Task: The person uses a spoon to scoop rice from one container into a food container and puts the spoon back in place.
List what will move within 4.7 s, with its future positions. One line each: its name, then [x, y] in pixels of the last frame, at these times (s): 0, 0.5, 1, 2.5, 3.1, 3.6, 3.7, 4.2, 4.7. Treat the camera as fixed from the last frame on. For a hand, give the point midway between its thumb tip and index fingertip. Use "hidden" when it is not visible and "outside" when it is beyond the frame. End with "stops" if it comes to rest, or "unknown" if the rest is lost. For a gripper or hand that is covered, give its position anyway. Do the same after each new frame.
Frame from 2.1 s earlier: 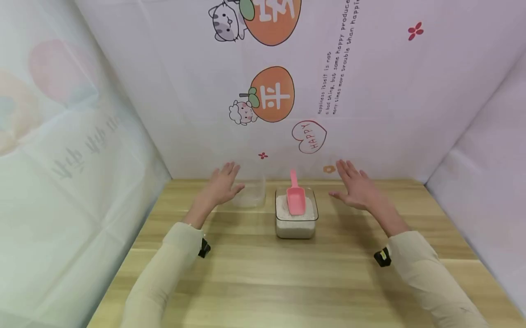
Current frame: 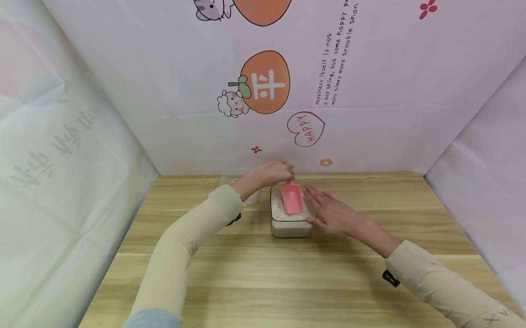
pink plastic scoop: [292, 195] [288, 193] [285, 192] [280, 199] [281, 204] [280, 207] [279, 207] [279, 205] [278, 200]
left hand: [292, 181] [281, 181] [274, 186] [272, 199] [275, 205] [269, 210] [268, 210] stops

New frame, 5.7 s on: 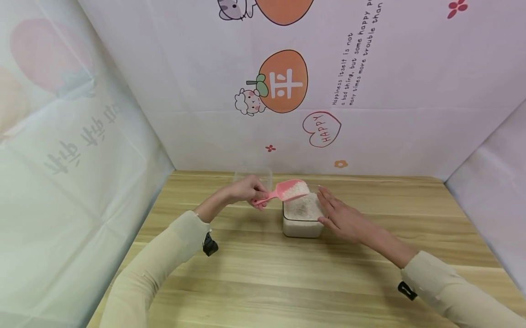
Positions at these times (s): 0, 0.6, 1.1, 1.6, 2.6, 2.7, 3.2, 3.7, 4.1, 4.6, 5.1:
pink plastic scoop: [285, 191] [274, 186] [261, 184] [251, 183] [243, 183] stops
left hand: [273, 200] [263, 197] [251, 195] [243, 194] [237, 192] [237, 192] [235, 191] stops

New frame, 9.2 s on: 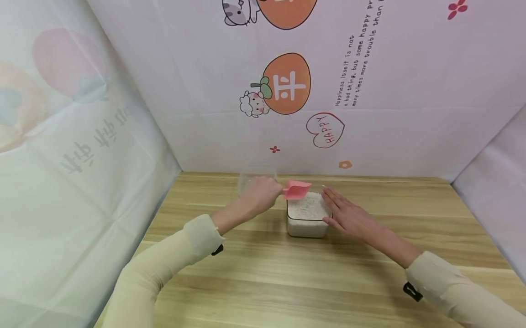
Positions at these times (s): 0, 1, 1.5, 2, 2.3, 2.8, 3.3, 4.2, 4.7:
pink plastic scoop: [294, 190] [307, 200] [301, 203] [300, 206] [302, 207] [299, 207] [295, 208] [294, 200] [291, 196]
left hand: [279, 193] [307, 195] [292, 195] [296, 199] [296, 202] [290, 204] [284, 208] [283, 208] [279, 206]

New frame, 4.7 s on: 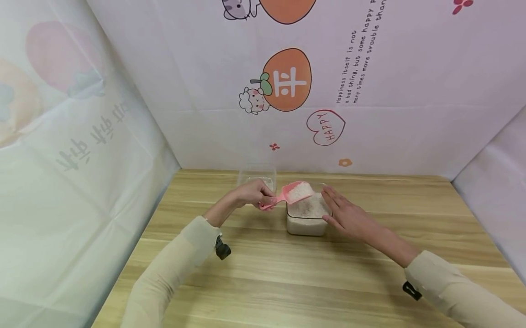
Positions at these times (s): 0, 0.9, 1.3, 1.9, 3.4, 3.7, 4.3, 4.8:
pink plastic scoop: [291, 194] [285, 191] [275, 186] [257, 182] [245, 180] stops
left hand: [279, 204] [275, 204] [266, 200] [250, 195] [240, 191] [239, 191] [238, 190] [235, 188]

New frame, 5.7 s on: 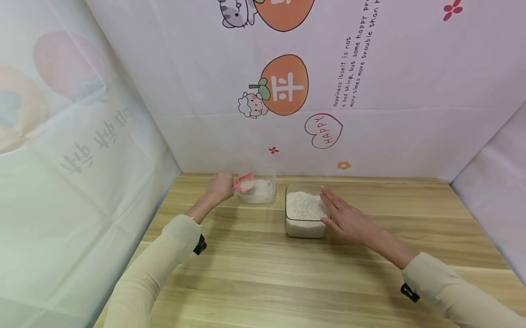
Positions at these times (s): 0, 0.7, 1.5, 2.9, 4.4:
pink plastic scoop: [243, 183] [244, 183] [245, 185] [244, 183] [289, 184]
left hand: [234, 190] [234, 187] [235, 187] [235, 184] [272, 188]

